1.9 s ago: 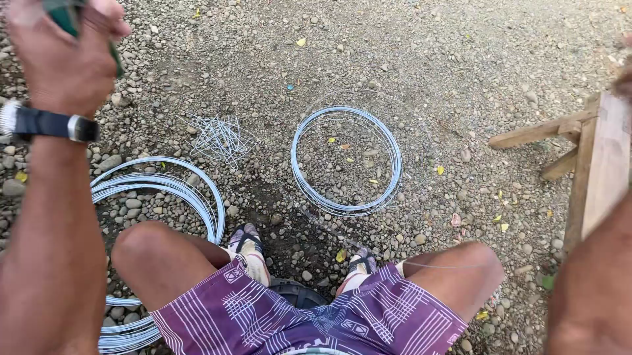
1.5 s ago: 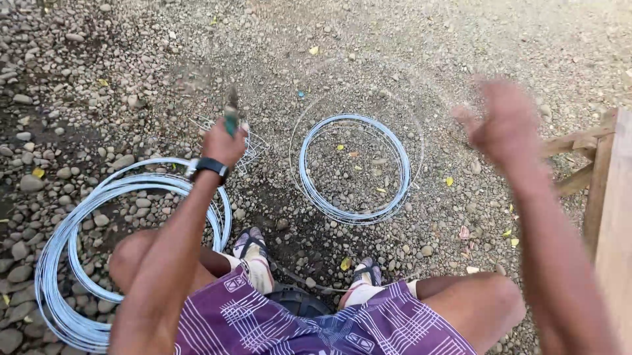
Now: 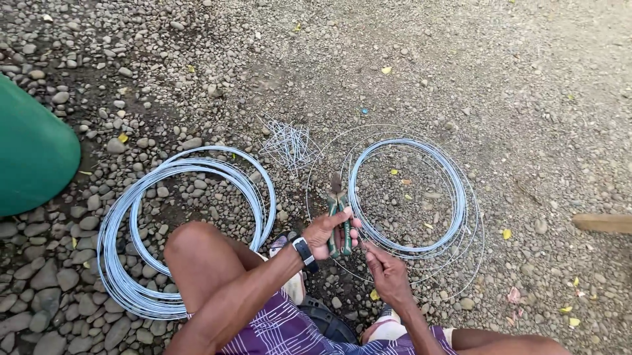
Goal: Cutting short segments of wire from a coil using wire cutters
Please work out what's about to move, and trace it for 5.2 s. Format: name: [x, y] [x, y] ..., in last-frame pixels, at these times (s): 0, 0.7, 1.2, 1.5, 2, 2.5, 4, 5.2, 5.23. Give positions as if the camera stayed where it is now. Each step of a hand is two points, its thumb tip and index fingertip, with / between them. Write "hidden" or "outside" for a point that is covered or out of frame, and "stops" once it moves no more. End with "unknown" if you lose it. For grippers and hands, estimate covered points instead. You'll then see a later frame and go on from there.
green-handled wire cutters: [339, 215] [357, 250] [346, 227] [359, 237] [354, 235] [312, 199] [310, 200] [300, 142] [301, 140]
loose wire strand of the small coil: [357, 232] [402, 255] [407, 229] [384, 227] [375, 226] [393, 255] [426, 201] [421, 193] [418, 192]
left hand: [348, 211]/[355, 222] [365, 263]/[356, 270] [345, 246]/[340, 243] [354, 253]/[348, 250] [350, 249]/[342, 243] [302, 202]/[295, 209] [308, 205]/[300, 206] [294, 154]/[292, 147] [297, 152]/[295, 147]
right hand: [367, 257]/[362, 245] [400, 261]/[432, 240] [406, 237]/[405, 230] [386, 232]/[384, 226] [375, 231]/[372, 228] [406, 258]/[397, 257] [441, 222]/[437, 214] [438, 221]/[436, 213] [436, 220]/[434, 213]

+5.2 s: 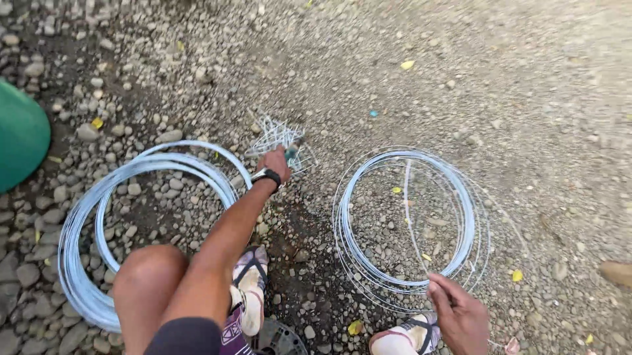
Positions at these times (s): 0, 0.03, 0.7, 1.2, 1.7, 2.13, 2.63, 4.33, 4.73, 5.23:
green-handled wire cutters: [291, 152] [292, 151] [305, 223] [284, 235] [321, 267] [293, 217] [334, 246] [293, 191] [286, 215] [303, 241]
loose wire strand of the small coil: [417, 247] [414, 245] [331, 237] [327, 264] [368, 273] [364, 258] [368, 234] [386, 204] [354, 227] [323, 258]
left hand: [283, 166]/[281, 157] [285, 164]/[283, 158] [319, 221]/[326, 221] [298, 241]/[305, 242] [328, 287]/[317, 297] [306, 229]/[306, 237] [330, 267]/[322, 265] [296, 203]/[286, 196] [306, 214]/[306, 217] [315, 234]/[321, 241]
right hand: [432, 288]/[432, 276] [430, 286]/[429, 274] [359, 281]/[356, 268] [362, 276]/[366, 271] [362, 280]/[398, 268] [394, 272]/[397, 269] [365, 245]/[365, 237] [392, 239]/[399, 236] [368, 268]/[357, 258] [331, 278]/[325, 287]

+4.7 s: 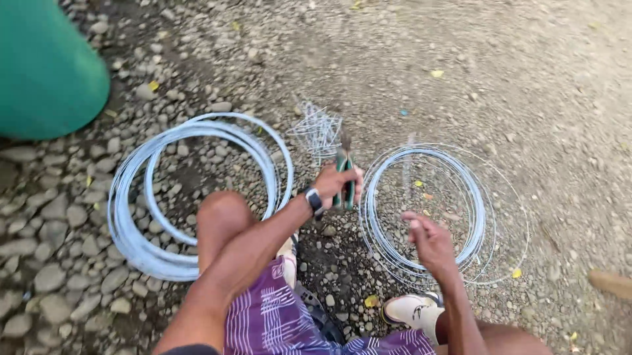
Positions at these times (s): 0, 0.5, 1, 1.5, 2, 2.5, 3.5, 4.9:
green-handled wire cutters: [344, 174] [363, 192] [370, 232] [358, 185] [381, 222] [372, 222] [343, 169] [364, 194]
loose wire strand of the small coil: [407, 187] [379, 209] [403, 245] [435, 228] [412, 216] [400, 212] [405, 213] [408, 227]
left hand: [362, 174]/[361, 177] [377, 186]/[378, 196] [382, 241]/[372, 247] [361, 200]/[356, 207] [377, 235]/[367, 232] [369, 239]/[356, 237] [344, 187]/[335, 189] [373, 203]/[368, 209]
right hand: [416, 222]/[405, 215] [384, 226]/[376, 234] [410, 252]/[451, 227] [436, 236]/[436, 236] [413, 221]/[412, 220] [399, 222]/[396, 218] [418, 242]/[412, 244] [433, 239]/[440, 234]

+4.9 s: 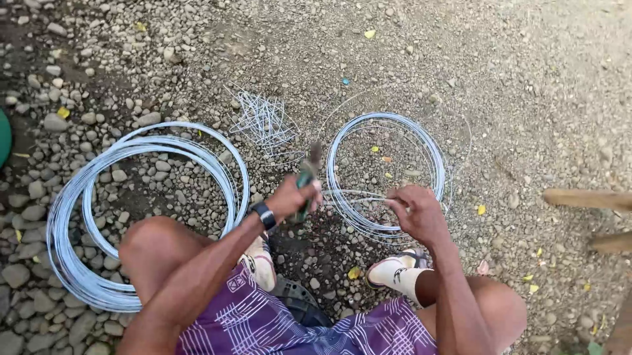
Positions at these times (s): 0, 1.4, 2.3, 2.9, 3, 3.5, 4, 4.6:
green-handled wire cutters: [307, 177] [292, 179] [322, 184] [334, 207] [340, 215] [329, 199] stops
loose wire strand of the small coil: [357, 198] [352, 211] [340, 194] [370, 214] [374, 216] [382, 183] [363, 183] [360, 182]
short bent wire piece: hidden hidden hidden hidden hidden [364, 153] [342, 153] [335, 154]
left hand: [318, 185]/[316, 191] [290, 194]/[284, 186] [334, 180]/[337, 183] [346, 222]/[333, 234] [346, 223]/[335, 236] [329, 220]/[321, 218] [337, 216]/[326, 217] [336, 214]/[322, 218]
right hand: [383, 204]/[388, 196] [369, 218]/[369, 225] [349, 206]/[341, 219] [374, 218]/[401, 191] [374, 218]/[402, 188] [388, 189]/[384, 188] [369, 188]/[364, 184] [365, 188]/[360, 186]

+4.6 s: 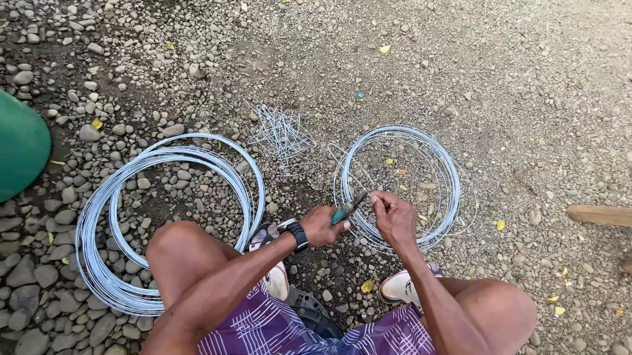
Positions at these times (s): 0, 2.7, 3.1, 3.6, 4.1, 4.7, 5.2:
green-handled wire cutters: [345, 211] [299, 175] [300, 178] [313, 176] [323, 201] [325, 206] [324, 214]
loose wire strand of the small coil: [371, 193] [532, 80] [461, 135] [384, 196] [343, 218] [349, 234] [370, 230]
short bent wire piece: [348, 166] [313, 146] stops
left hand: [347, 225]/[333, 228] [299, 186]/[294, 186] [302, 186]/[295, 185] [309, 182]/[311, 188] [335, 198]/[340, 201] [333, 207]/[337, 215] [338, 218]/[331, 231]
right hand: [377, 199]/[371, 198] outside unknown

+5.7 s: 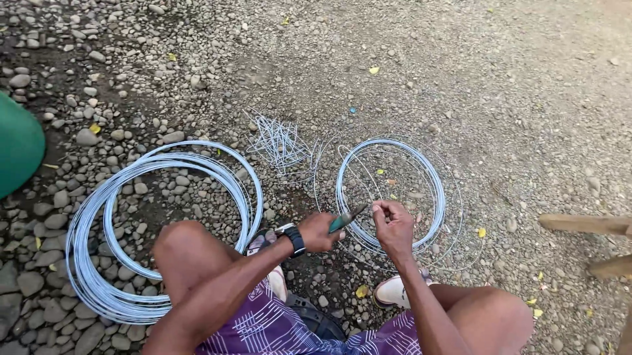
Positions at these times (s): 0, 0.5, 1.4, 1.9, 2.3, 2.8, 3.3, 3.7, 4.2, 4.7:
green-handled wire cutters: [343, 221] [336, 217] [295, 194] [298, 177] [325, 190] [311, 193] [339, 216] [330, 209] [343, 217] [343, 217]
loose wire strand of the small coil: [373, 203] [360, 203] [375, 240] [371, 212] [345, 215] [339, 215] [368, 222] [391, 200] [373, 202] [367, 202]
short bent wire piece: [357, 172] [336, 176] [302, 167] hidden hidden hidden hidden hidden hidden hidden
left hand: [339, 238]/[332, 235] [335, 235]/[324, 233] [291, 204]/[286, 200] [303, 185]/[300, 187] [337, 187]/[341, 191] [322, 192]/[325, 193] [345, 226]/[338, 237] [332, 222]/[328, 222] [340, 230]/[333, 228] [343, 230]/[334, 232]
right hand: [376, 207]/[375, 204] [365, 207]/[363, 211] [396, 246]/[388, 247] [388, 239]/[381, 233] [367, 240]/[361, 235] [365, 233]/[364, 235] [381, 222]/[399, 206] [394, 210]/[393, 205] [377, 207]/[376, 201] [366, 209]/[364, 203]

